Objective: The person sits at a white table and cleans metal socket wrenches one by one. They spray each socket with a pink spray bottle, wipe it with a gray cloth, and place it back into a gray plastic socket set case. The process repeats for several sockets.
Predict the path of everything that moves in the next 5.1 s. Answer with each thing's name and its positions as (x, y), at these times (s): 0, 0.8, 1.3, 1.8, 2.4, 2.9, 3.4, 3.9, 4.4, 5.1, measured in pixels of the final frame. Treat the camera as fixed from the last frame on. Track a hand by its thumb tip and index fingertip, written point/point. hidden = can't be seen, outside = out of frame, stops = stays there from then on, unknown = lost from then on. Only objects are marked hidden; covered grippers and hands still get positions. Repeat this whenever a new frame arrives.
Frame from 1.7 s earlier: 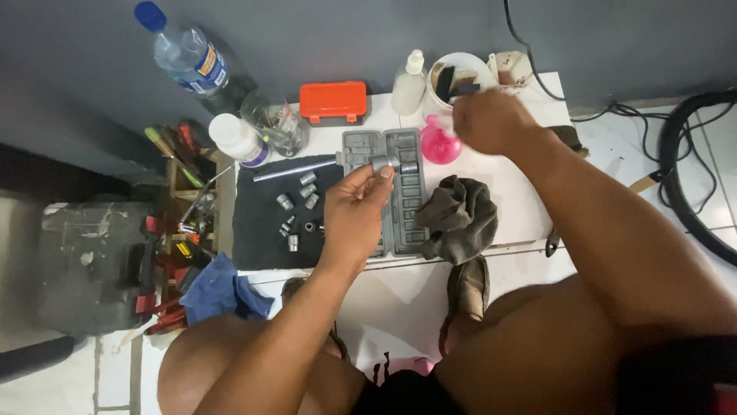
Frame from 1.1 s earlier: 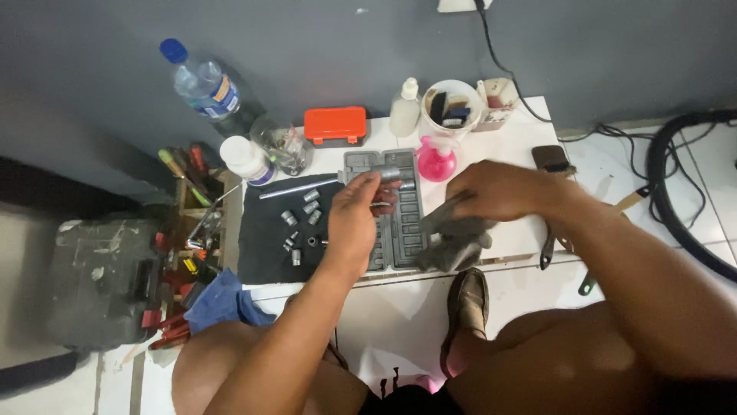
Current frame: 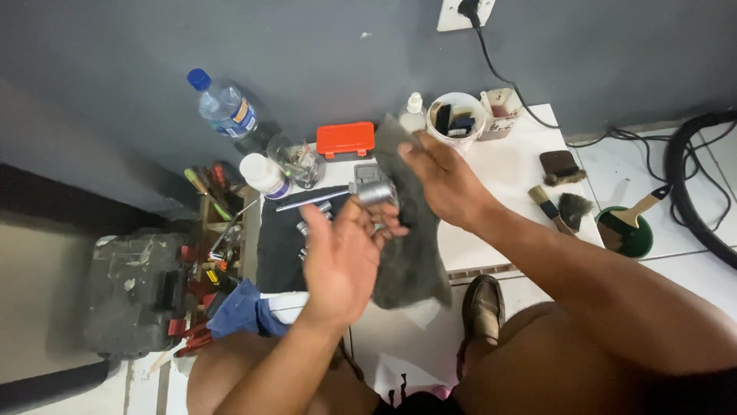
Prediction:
gray cloth: (409, 236) (394, 216) (405, 229) (410, 222) (418, 231) (416, 230) (407, 221) (398, 222) (398, 228) (399, 231)
large chrome socket: (375, 193) hidden hidden (374, 209) (392, 209) hidden hidden hidden hidden hidden
left hand: (296, 209)/(383, 207) (288, 190)/(366, 190) (346, 178)/(382, 186) (364, 205)/(380, 231) (394, 218)/(401, 223) (372, 203)/(383, 190) (383, 201)/(394, 198) (368, 202)/(383, 202) (363, 198)/(376, 199) (372, 201)/(379, 197)
right hand: (411, 143)/(397, 155) (393, 174)/(370, 168) (372, 202)/(379, 172) (405, 154)/(426, 186) (395, 179)/(408, 199) (384, 193)/(380, 177) (381, 186)/(389, 186) (377, 174)/(381, 182) (378, 179)/(379, 180) (370, 176)/(373, 163)

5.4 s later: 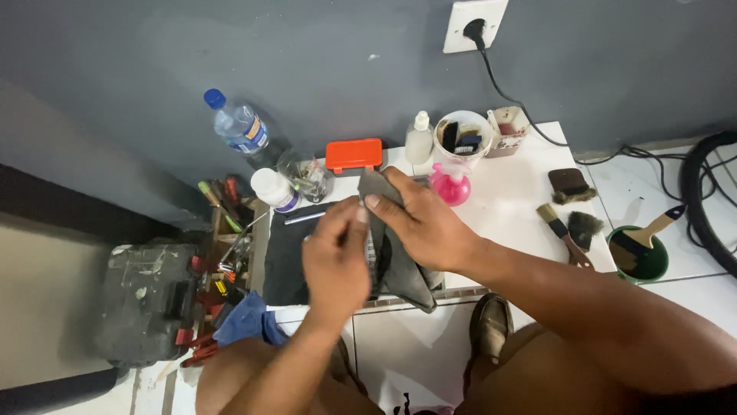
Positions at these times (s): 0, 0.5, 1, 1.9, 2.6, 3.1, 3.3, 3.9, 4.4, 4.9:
gray cloth: (396, 251) (397, 247) (398, 246) (411, 249) (411, 250) (414, 252) (412, 249) (414, 247) (409, 250) (422, 243)
large chrome socket: (363, 203) (364, 200) (365, 201) (369, 209) (371, 216) (373, 212) (373, 207) (378, 215) (373, 209) (369, 204)
left hand: (360, 212)/(368, 205) (357, 212)/(367, 203) (357, 213)/(367, 199) (361, 222)/(377, 223) (375, 227)/(379, 218) (374, 224)/(384, 223) (375, 228)/(384, 223) (380, 226)/(387, 216) (369, 222)/(380, 209) (356, 215)/(370, 207)
right hand: (375, 196)/(377, 183) (377, 187)/(382, 199) (380, 195)/(377, 197) (371, 199)/(360, 198) (379, 213)/(374, 198) (369, 205)/(370, 208) (377, 193)/(377, 200) (374, 190)/(383, 209) (365, 205)/(377, 204) (383, 204)/(382, 208)

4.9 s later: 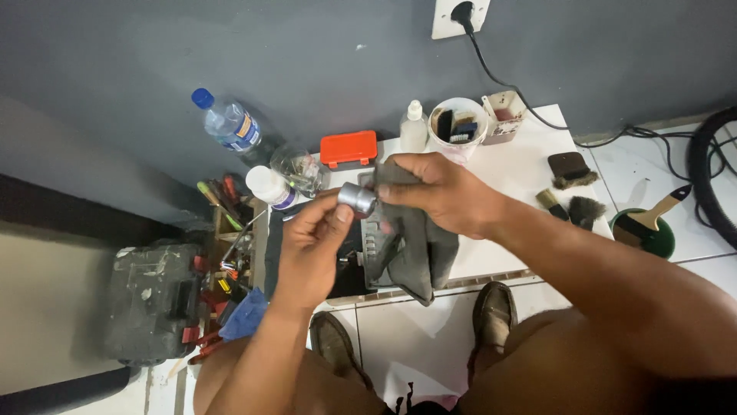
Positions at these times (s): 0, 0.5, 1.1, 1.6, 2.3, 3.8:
gray cloth: (412, 236) (486, 252) (483, 261) (491, 247) stops
large chrome socket: (357, 198) (382, 199) (393, 224) (421, 211) (421, 213) (420, 201)
left hand: (344, 211)/(358, 201) (375, 207)/(378, 203) (399, 218)/(398, 223) (424, 222)/(420, 195) (412, 216)/(409, 211) (406, 192)/(409, 182)
right hand: (369, 198)/(368, 203) (453, 226)/(461, 214) (456, 239)/(448, 227) (432, 219)/(431, 213) (430, 216)/(430, 206) (434, 211)/(425, 190)

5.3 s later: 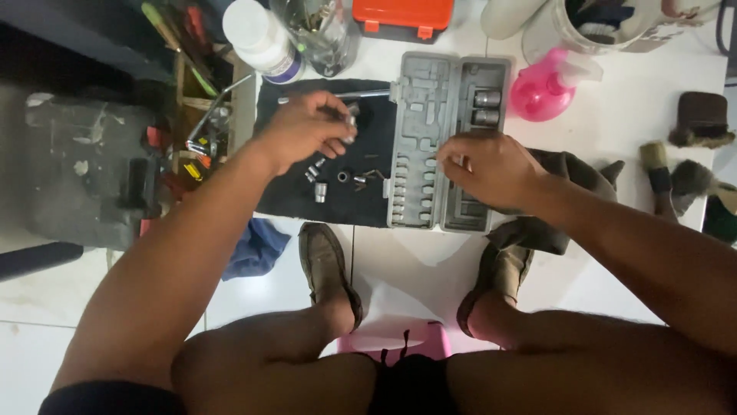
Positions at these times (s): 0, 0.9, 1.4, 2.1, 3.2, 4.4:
pink spray bottle: (545, 89) (545, 89) (546, 103) (505, 202) (489, 186) (482, 173)
small chrome socket: (349, 122) (449, 135) (472, 92) (474, 96) (485, 87) (480, 101)
left hand: (349, 132)/(348, 114) (451, 123)/(453, 133) (471, 83)/(475, 77) (472, 95)/(487, 84) (481, 84)/(490, 76) (486, 90)/(485, 87)
right hand: (445, 161)/(440, 156) (520, 146)/(545, 146) (549, 104)/(583, 78) (503, 168)/(498, 162) (497, 173)/(500, 157) (499, 166)/(502, 150)

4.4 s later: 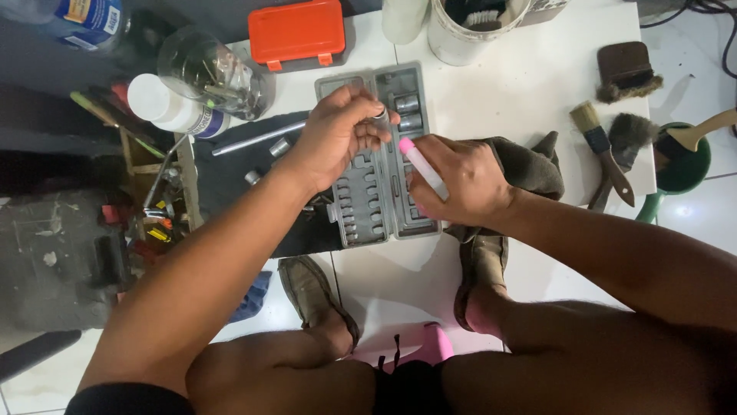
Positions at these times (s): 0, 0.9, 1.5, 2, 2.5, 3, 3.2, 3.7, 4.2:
gray cloth: (518, 175) (518, 175) (518, 175) (518, 175) (518, 175) (496, 185) (492, 189) (534, 217) (444, 264)
pink spray bottle: (427, 174) (427, 175) (450, 151) (529, 88) (524, 104) (538, 114) stops
small chrome socket: (381, 118) (388, 130) (377, 129) (327, 114) (362, 122) (361, 124) (371, 118) (417, 99) (426, 174)
left hand: (381, 107)/(383, 103) (389, 126)/(386, 114) (377, 118)/(388, 116) (328, 94)/(339, 117) (366, 110)/(371, 124) (367, 112)/(377, 122) (383, 117)/(386, 131) (414, 78)/(462, 51) (397, 214)/(441, 47)
right hand: (416, 175)/(415, 159) (413, 175)/(417, 161) (437, 139)/(439, 123) (519, 81)/(553, 49) (518, 103)/(555, 62) (459, 223)/(473, 194) (464, 196)/(457, 177) (510, 63)/(496, 56) (462, 133)/(443, 99)

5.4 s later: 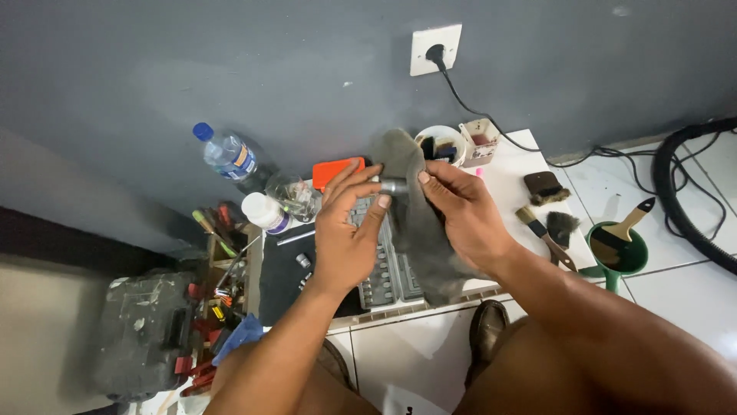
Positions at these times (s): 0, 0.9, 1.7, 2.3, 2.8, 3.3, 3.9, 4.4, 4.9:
gray cloth: (419, 225) (408, 247) (402, 235) (379, 225) (396, 210) (394, 227) (386, 238) (404, 236) (403, 240)
small chrome socket: (393, 186) (395, 207) hidden hidden (368, 193) hidden hidden (389, 214) hidden
left hand: (383, 194)/(384, 189) (401, 218)/(400, 212) (386, 211)/(399, 210) (379, 197)/(383, 207) (355, 190)/(355, 190) (384, 214)/(386, 194) (378, 222)/(374, 227) (399, 225)/(386, 194) (384, 220)/(385, 192)
right hand: (423, 174)/(411, 172) (410, 182)/(404, 188) (412, 183)/(413, 198) (400, 193)/(391, 192) (441, 162)/(418, 156) (397, 198)/(398, 199) (384, 223)/(391, 214) (401, 196)/(410, 215) (393, 207)/(420, 230)

